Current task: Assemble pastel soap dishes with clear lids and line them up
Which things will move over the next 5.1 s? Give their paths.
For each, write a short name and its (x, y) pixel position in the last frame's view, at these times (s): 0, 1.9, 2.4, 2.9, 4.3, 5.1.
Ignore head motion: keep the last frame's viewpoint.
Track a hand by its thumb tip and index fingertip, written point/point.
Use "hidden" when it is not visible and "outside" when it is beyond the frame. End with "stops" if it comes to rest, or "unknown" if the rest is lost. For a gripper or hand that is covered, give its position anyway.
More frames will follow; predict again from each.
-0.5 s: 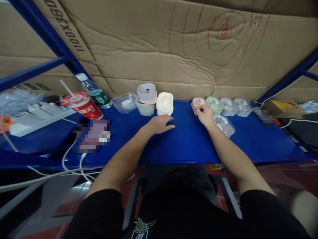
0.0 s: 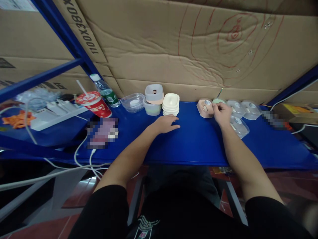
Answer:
gray slotted soap dish tray: (154, 92) (154, 91) (154, 92) (154, 92) (164, 85) (186, 105)
left hand: (179, 126)/(178, 120) (157, 103)/(154, 97) (157, 103)/(154, 97) (158, 102)/(154, 94) (163, 104)/(157, 96) (173, 111)/(172, 103)

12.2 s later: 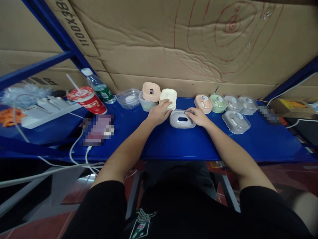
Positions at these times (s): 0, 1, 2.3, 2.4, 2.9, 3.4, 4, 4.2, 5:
gray slotted soap dish tray: (182, 119) (182, 118) (180, 118) (180, 118) (187, 113) (189, 110) (184, 116) (180, 121) (182, 119)
cream soap dish base: (168, 96) (178, 102) (179, 106) (178, 107) (182, 124) (183, 129) (183, 127) (180, 124) hidden
left hand: (170, 111)/(171, 103) (168, 107)/(170, 103) (170, 110)/(169, 106) (170, 110)/(170, 106) (178, 123)/(173, 118) (180, 133)/(177, 127) (176, 129)/(173, 108) (176, 131)/(176, 111) (173, 113)/(171, 99)
right hand: (184, 113)/(184, 114) (185, 110)/(185, 111) (183, 127)/(185, 116) (184, 126)/(185, 116) (187, 122)/(193, 114) (187, 118)/(193, 106) (183, 127)/(186, 110) (180, 132)/(181, 112) (180, 130)/(181, 110)

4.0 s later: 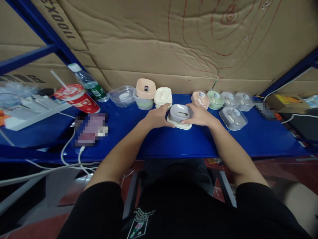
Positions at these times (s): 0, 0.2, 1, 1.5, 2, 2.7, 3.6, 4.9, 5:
clear lid with round sticker: (123, 96) (123, 96) (123, 96) (123, 96) (123, 96) (126, 94) (183, 102) (182, 116) (182, 115)
left hand: (173, 127)/(169, 106) (174, 129)/(172, 108) (169, 111)/(167, 96) (163, 106)/(164, 100) (143, 90)/(142, 86) (127, 98)/(128, 96) (176, 111)/(171, 94) (178, 127)/(180, 109) (178, 126)/(179, 109)
right hand: (180, 125)/(183, 107) (177, 129)/(178, 110) (178, 128)/(177, 107) (178, 128)/(178, 107) (177, 128)/(177, 107) (178, 120)/(176, 105) unknown

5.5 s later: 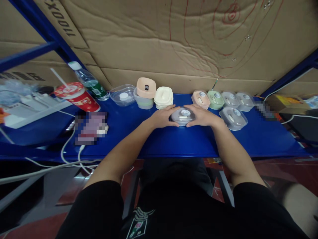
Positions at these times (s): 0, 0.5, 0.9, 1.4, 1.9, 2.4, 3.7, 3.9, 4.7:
gray slotted soap dish tray: (182, 118) (187, 117) (219, 118) (215, 118) stops
clear lid with round sticker: (183, 115) (187, 115) (219, 115) (215, 115) stops
cream soap dish base: (164, 95) (164, 95) (165, 95) (164, 97) (178, 102) (176, 117) (175, 118) (175, 118) (177, 122)
pink slotted soap dish tray: (146, 87) (146, 87) (146, 87) (146, 87) (146, 87) (146, 87) (149, 83) (154, 89) (176, 113)
left hand: (178, 126)/(180, 108) (171, 108)/(170, 100) (165, 105)/(164, 96) (165, 108)/(168, 103) (171, 109)/(170, 105) (175, 116)/(171, 112) (153, 97)/(145, 87) unknown
right hand: (187, 127)/(183, 107) (184, 121)/(180, 111) (196, 114)/(193, 112) (183, 112)/(181, 108) (187, 107)/(185, 108) (181, 114)/(183, 110) (182, 117)/(182, 113) (183, 117)/(183, 112) (191, 101)/(187, 99)

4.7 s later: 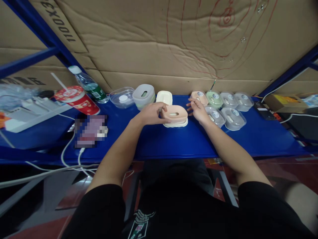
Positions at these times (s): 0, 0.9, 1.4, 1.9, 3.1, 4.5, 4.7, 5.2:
pink slotted soap dish tray: (175, 114) (174, 119) (175, 119) (175, 119) (175, 119) (178, 119) (189, 115) hidden
clear lid with round sticker: (122, 97) (122, 97) (123, 97) (124, 96) (175, 110) (178, 115) (189, 112) hidden
left hand: (169, 122)/(166, 112) (168, 127)/(170, 115) (136, 90)/(135, 90) (128, 104)/(128, 103) (173, 119)/(171, 96) (178, 130)/(179, 109) (180, 133)/(183, 114) (171, 119)/(170, 103)
right hand: (189, 102)/(186, 100) (176, 129)/(176, 108) (176, 129)/(175, 107) (176, 128)/(176, 108) (186, 102)/(183, 102) (181, 114)/(176, 108) (190, 108)/(183, 102) (182, 115)/(180, 107)

